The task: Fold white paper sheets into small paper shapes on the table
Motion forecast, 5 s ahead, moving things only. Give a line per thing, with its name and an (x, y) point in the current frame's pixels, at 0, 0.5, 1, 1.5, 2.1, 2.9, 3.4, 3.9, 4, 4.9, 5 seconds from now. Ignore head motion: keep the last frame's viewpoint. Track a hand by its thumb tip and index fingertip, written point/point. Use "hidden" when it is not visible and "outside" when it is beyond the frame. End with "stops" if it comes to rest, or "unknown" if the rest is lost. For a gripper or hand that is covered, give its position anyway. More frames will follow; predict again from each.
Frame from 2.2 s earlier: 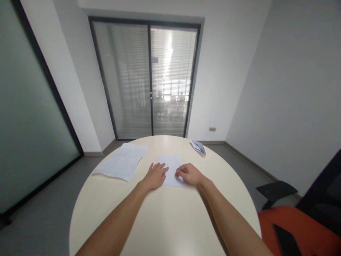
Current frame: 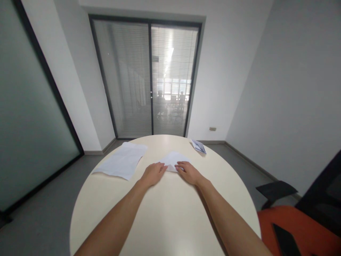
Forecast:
folded white paper sheet: (173, 162) (173, 163) (173, 163) (173, 164) (172, 164) (170, 170) (169, 169) stops
left hand: (167, 167)/(167, 169) (168, 171)/(169, 168) (167, 167)/(166, 170) (164, 165)/(164, 164) (163, 168)/(165, 168) (166, 171)/(167, 166) (165, 171)/(164, 164) (165, 172)/(165, 165) (165, 172)/(165, 165) (162, 169)/(165, 169) (161, 170)/(167, 169)
right hand: (176, 168)/(174, 167) (174, 172)/(173, 173) (174, 173)/(173, 174) (174, 171)/(176, 175) (173, 176)/(169, 174) (175, 175)/(170, 169) (174, 177)/(168, 168) (173, 177)/(170, 167) (174, 178)/(170, 168) (176, 180)/(173, 172) (175, 183)/(173, 172)

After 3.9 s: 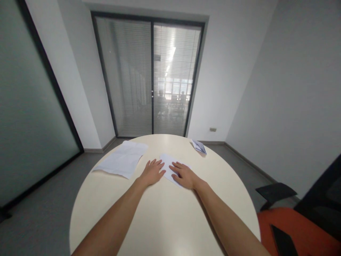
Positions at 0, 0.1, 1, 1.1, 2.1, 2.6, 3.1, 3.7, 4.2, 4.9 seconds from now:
left hand: (164, 171)/(165, 164) (164, 171)/(165, 164) (161, 168)/(165, 168) (161, 169)/(166, 168) (169, 175)/(168, 171) (168, 174)/(168, 172) (166, 169)/(168, 170) (166, 172)/(171, 170) (169, 175)/(172, 173) (167, 174)/(171, 173)
right hand: (173, 176)/(170, 166) (173, 177)/(170, 167) (175, 179)/(172, 171) (175, 182)/(173, 171) (176, 183)/(174, 171) (177, 176)/(178, 174) (179, 167)/(181, 173) (181, 168)/(178, 164) (180, 170)/(176, 168) (181, 172)/(176, 166)

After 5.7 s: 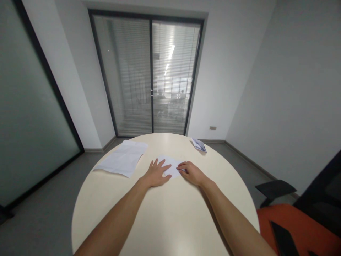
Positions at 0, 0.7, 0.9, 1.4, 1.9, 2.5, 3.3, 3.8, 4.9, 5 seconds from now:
left hand: (170, 177)/(171, 166) (170, 174)/(168, 163) (169, 173)/(167, 163) (169, 173)/(166, 162) (169, 173)/(166, 163) (169, 173)/(165, 162) (169, 171)/(164, 161) (170, 173)/(167, 163) (170, 172)/(170, 167) (171, 173)/(172, 168)

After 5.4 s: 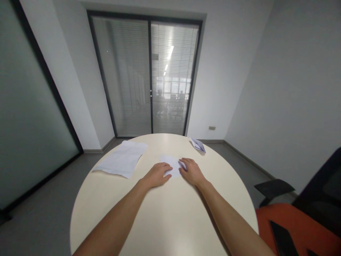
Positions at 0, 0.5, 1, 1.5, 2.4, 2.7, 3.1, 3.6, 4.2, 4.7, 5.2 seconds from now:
left hand: (171, 176)/(173, 170) (168, 172)/(168, 171) (168, 172)/(170, 168) (172, 176)/(172, 170) (165, 167)/(168, 166) (164, 170)/(169, 165) (165, 172)/(171, 172) (168, 172)/(173, 168) (170, 173)/(174, 168) stops
right hand: (181, 168)/(179, 161) (181, 168)/(179, 168) (179, 172)/(175, 170) (177, 176)/(175, 170) (184, 166)/(180, 164) (183, 166)/(180, 163) (185, 167)/(180, 161) (174, 172)/(176, 163) (173, 174)/(172, 164) (175, 174)/(173, 164) (180, 169)/(182, 162)

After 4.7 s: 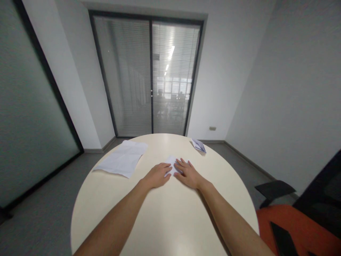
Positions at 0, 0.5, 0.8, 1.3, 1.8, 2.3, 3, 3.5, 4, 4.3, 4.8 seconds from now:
folded white paper sheet: (173, 166) (175, 167) (177, 174) (177, 178) (171, 166) (171, 165) (171, 164) (172, 163) (173, 160) (173, 159) (174, 165)
left hand: (170, 175)/(174, 169) (171, 175)/(174, 171) (173, 175)/(177, 178) (171, 179)/(175, 172) (169, 174)/(169, 167) (169, 174)/(170, 167) (171, 170)/(170, 169) (163, 166)/(164, 167) (161, 162)/(162, 161) (160, 161)/(161, 159) (161, 164)/(161, 160)
right hand: (175, 174)/(173, 164) (180, 170)/(182, 162) (180, 171)/(184, 161) (179, 171)/(179, 163) (176, 175)/(173, 169) (179, 171)/(174, 170) (177, 172)/(176, 169) (182, 164)/(181, 165) (186, 163)/(184, 161) (187, 161)/(186, 161) (189, 160)/(191, 153)

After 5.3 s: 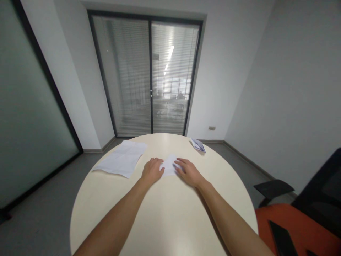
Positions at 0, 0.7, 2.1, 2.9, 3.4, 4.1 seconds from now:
folded white paper sheet: (170, 166) (176, 177) (174, 168) (170, 162) stops
left hand: (163, 167)/(164, 162) (172, 177)/(178, 178) (165, 170)/(172, 166) (168, 172)/(172, 171) stops
right hand: (177, 168)/(174, 162) (176, 168)/(172, 165) (178, 170)/(175, 167) (174, 176)/(174, 170) (176, 173)/(175, 172) (177, 170)/(177, 171)

